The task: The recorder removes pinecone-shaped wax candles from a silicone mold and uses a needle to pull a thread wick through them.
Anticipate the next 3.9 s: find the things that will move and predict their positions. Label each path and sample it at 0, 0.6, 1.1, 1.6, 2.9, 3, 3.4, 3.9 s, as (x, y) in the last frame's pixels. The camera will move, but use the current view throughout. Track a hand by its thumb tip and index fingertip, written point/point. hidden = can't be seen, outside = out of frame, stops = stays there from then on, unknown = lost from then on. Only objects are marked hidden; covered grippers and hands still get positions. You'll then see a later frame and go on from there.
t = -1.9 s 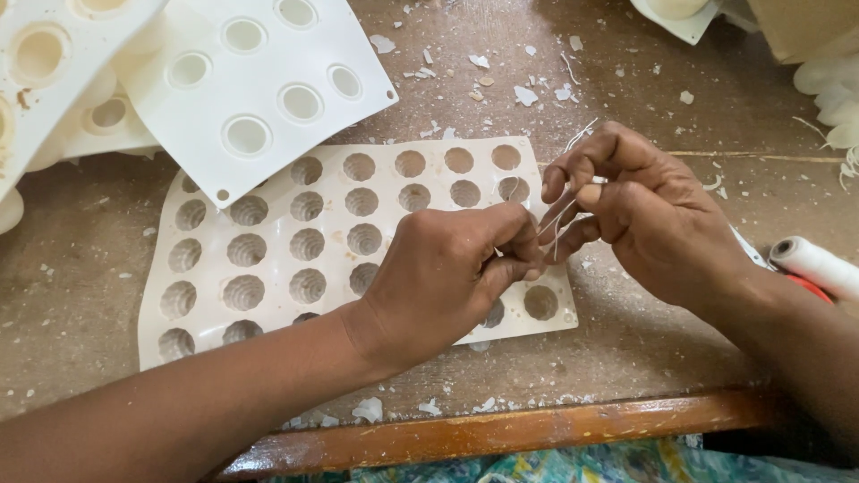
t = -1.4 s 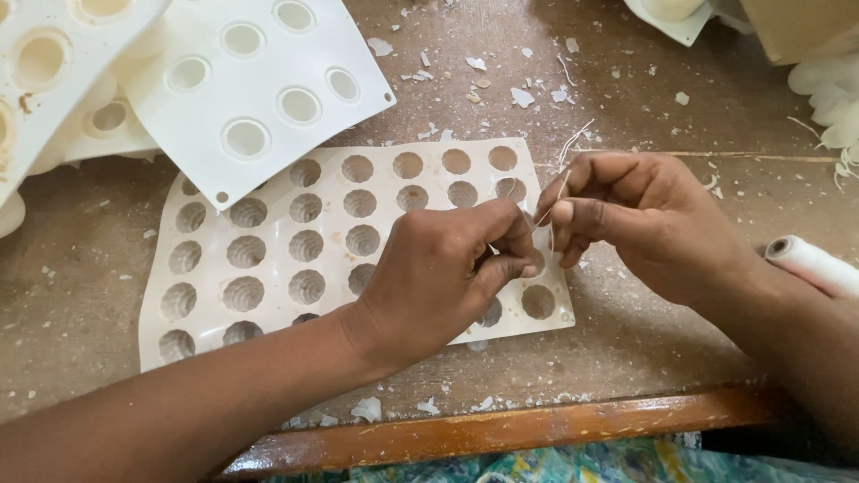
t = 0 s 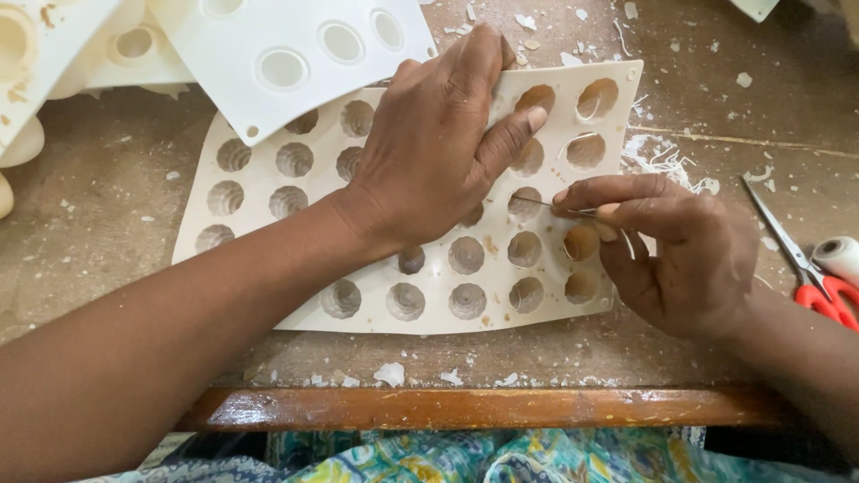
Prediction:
cream silicone mold with many small cavities: (412, 212) (413, 216) (422, 215) (424, 215) (439, 210) (436, 210) (433, 207) (419, 212)
long metal needle: (552, 205) (554, 213) (563, 212) (564, 215) (530, 205) (523, 210) hidden hidden
short white thread wick: (627, 239) (639, 248) (643, 247) (638, 249) (492, 204) (494, 207) (530, 204) hidden
left hand: (539, 113)/(501, 82) (536, 110)/(501, 79) (548, 109)/(508, 75) (547, 110)/(509, 81) (568, 123)/(515, 89) (569, 121)/(516, 87) (564, 121)/(512, 91) (554, 122)/(507, 89)
right hand: (593, 225)/(616, 207) (604, 223)/(633, 210) (614, 225)/(641, 199) (610, 224)/(634, 211) (588, 215)/(578, 171) (590, 215)/(582, 172) (614, 190)/(597, 166) (645, 173)/(617, 149)

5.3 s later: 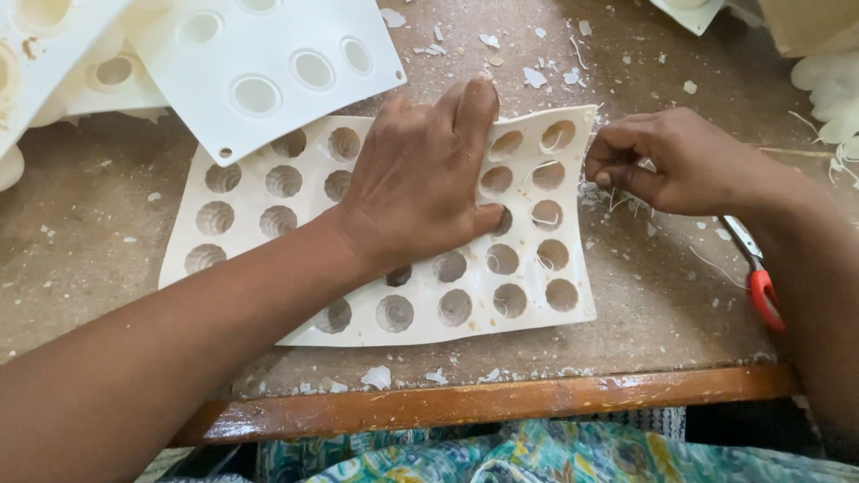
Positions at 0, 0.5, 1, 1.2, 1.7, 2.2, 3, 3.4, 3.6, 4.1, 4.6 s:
cream silicone mold with many small cavities: (393, 231) (389, 227) (383, 224) (386, 212) (416, 197) stops
long metal needle: hidden hidden hidden hidden hidden (563, 164) (526, 149) (534, 164) (543, 149) (548, 160) (547, 163)
short white thread wick: hidden (596, 169) (650, 137) (665, 140) (666, 153) (599, 186) hidden hidden hidden hidden hidden
tangled bunch of cut white wicks: (640, 172) (640, 172) (640, 172) (640, 172) (640, 172) (640, 172) (640, 172) (668, 123) (655, 122) (682, 128) (682, 128)
left hand: (503, 210)/(484, 113) (494, 199)/(491, 104) (498, 175)/(470, 106) (497, 154)/(470, 89) (557, 141)/(553, 128) (589, 188)/(596, 176) (537, 113)/(541, 148) (556, 130)/(547, 143) (561, 134)/(550, 148) (570, 171)/(558, 177) (570, 175)/(554, 182)
right hand: (603, 183)/(599, 169) (644, 164)/(638, 150) (705, 128)/(700, 134) (725, 113)/(716, 136) (669, 110)/(669, 114) (610, 204)/(610, 202) (703, 146)/(684, 128) (702, 114)/(692, 100) (686, 124)/(675, 108) (650, 140)/(646, 112) (629, 123)/(629, 111)

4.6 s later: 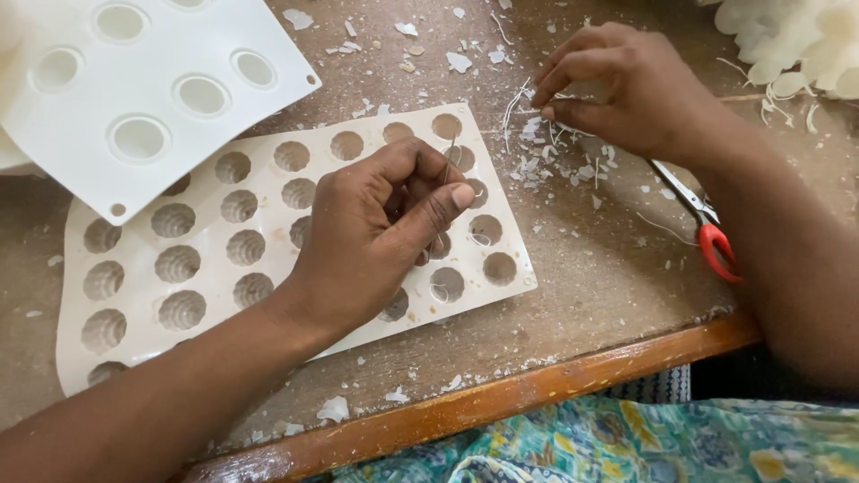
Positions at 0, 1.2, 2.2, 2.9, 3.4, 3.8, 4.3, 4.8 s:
long metal needle: (444, 185) (459, 169) (463, 164) (413, 140) (442, 143) (467, 160) stops
short white thread wick: (550, 107) (524, 145) (488, 200) (445, 173) (491, 158) (504, 197) stops
left hand: (467, 196)/(457, 201) (476, 198)/(476, 190) (479, 195)/(473, 193) (438, 149)/(442, 153) (464, 166)/(468, 158) (478, 190)/(482, 179) (482, 199)/(485, 190) (484, 201)/(483, 192)
right hand: (544, 114)/(543, 101) (542, 156)/(553, 109) (529, 164)/(521, 143) (478, 166)/(449, 132) (509, 144)/(498, 137) (510, 146)/(502, 137) (507, 147)/(501, 143) (506, 149)/(503, 145)

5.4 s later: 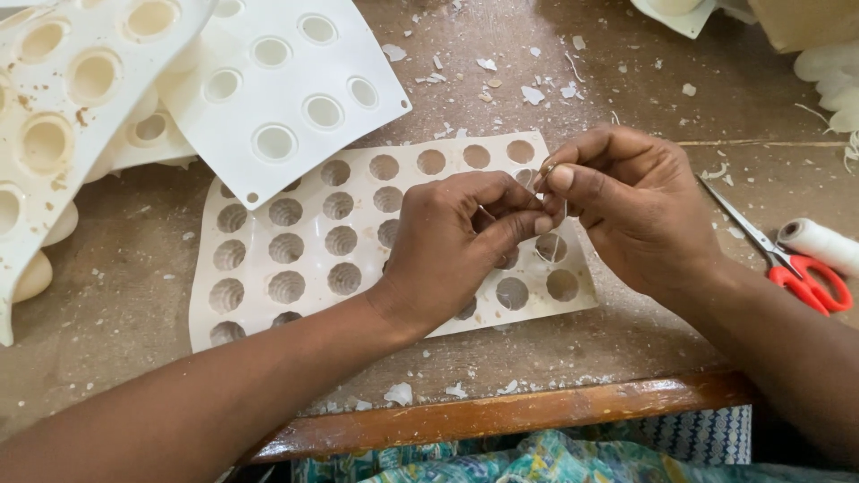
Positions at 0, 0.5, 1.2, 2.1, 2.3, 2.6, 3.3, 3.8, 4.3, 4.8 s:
long metal needle: (537, 182) (529, 217) (523, 220) (523, 220) (523, 217) (525, 212) (505, 182) (508, 183) (509, 183) (510, 204)
short white thread wick: (560, 225) (557, 225) (534, 205) (538, 197) (544, 196) (561, 167) (578, 180) (576, 185) (573, 188) (547, 225)
left hand: (546, 221)/(548, 214) (534, 177)/(521, 152) (535, 185)/(531, 156) (515, 190)/(512, 164) (535, 187)/(520, 163) (515, 156)/(497, 146) (469, 166)/(442, 124) (470, 163)/(447, 126) (472, 162)/(448, 127) (490, 169)/(468, 152)
right hand: (567, 178)/(559, 171) (566, 184)/(553, 176) (550, 193)/(538, 188) (536, 204)/(532, 195) (535, 202)/(533, 194) (551, 179)/(553, 176) (545, 171)/(567, 167) (535, 170)/(568, 172) (535, 172)/(565, 175) (512, 203)/(534, 205)

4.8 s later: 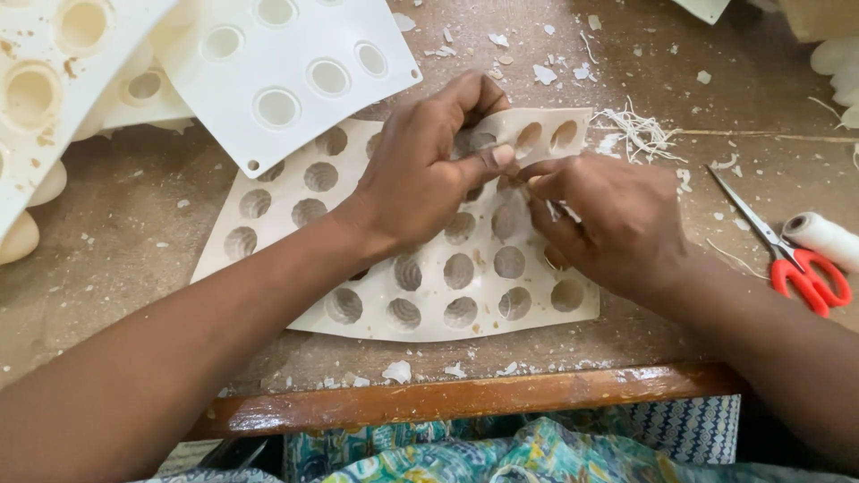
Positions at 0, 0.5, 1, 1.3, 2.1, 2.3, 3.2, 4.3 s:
cream silicone mold with many small cavities: (405, 225) (447, 234) (427, 247) (416, 225) (397, 237) (399, 242) (420, 247) (407, 250)
long metal needle: (526, 188) (537, 217) hidden hidden (664, 62) (659, 65) (569, 158) (561, 147)
short white thread wick: (564, 211) (527, 256) (526, 226) (524, 204) (506, 208) (506, 222) hidden hidden
left hand: (509, 150)/(487, 130) (532, 173)/(507, 152) (502, 178)/(512, 151) (474, 161)/(495, 136) (500, 177)/(487, 130) (518, 202)/(494, 152) (516, 205)/(498, 212) (529, 218)/(516, 206)
right hand: (528, 186)/(551, 189) (582, 125)/(558, 146) (577, 200)/(572, 194) (610, 158)/(603, 116) (672, 55)/(661, 63) (662, 65)/(658, 67) (553, 212)/(532, 198) (547, 180)/(544, 197)

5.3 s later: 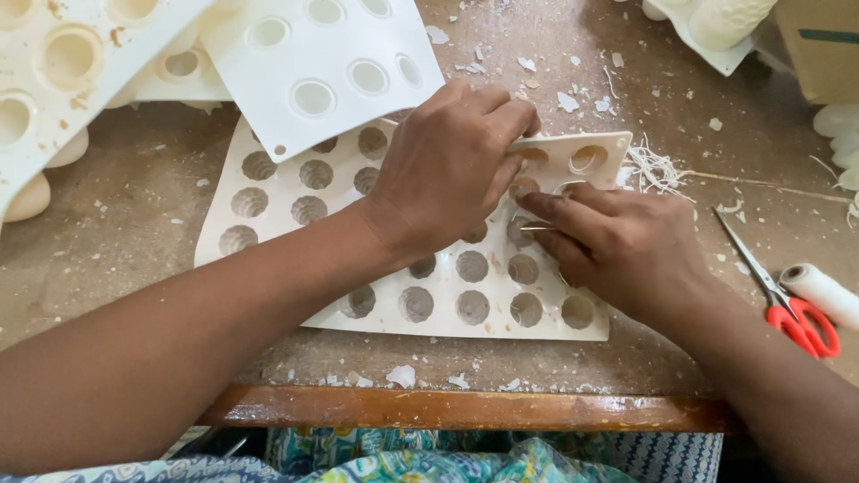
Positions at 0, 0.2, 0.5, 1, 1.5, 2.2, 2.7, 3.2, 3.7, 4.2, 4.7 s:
cream silicone mold with many small cavities: (419, 225) (419, 224) (418, 225) (418, 226) (439, 238) (442, 236) (429, 245) (413, 217) (420, 229) (419, 224) (423, 222)
long metal needle: (541, 228) (531, 220) (661, 138) (730, 119) (717, 131) hidden hidden (816, 146) hidden hidden hidden
short white thread wick: hidden hidden (565, 180) (562, 186) (563, 203) (565, 228) (568, 207) (520, 191) (537, 186) (531, 188) (526, 190)
left hand: (519, 153)/(520, 128) (520, 155)/(518, 131) (527, 157)/(519, 131) (529, 181)/(515, 133) (523, 283)/(501, 256) (524, 269)/(525, 244) (523, 251)/(535, 236) (529, 152)/(527, 103) (524, 170)/(520, 105) (511, 186)/(514, 123) (525, 177)/(527, 106)
right hand: (532, 231)/(528, 209) (527, 219)/(525, 209) (614, 151)/(614, 161) (666, 131)/(659, 138) (663, 152)/(655, 162) (571, 247)/(566, 224) (598, 198)/(602, 200) (715, 151)/(714, 143) (565, 201)/(569, 186) (605, 164)/(615, 140) (532, 207)/(551, 188)

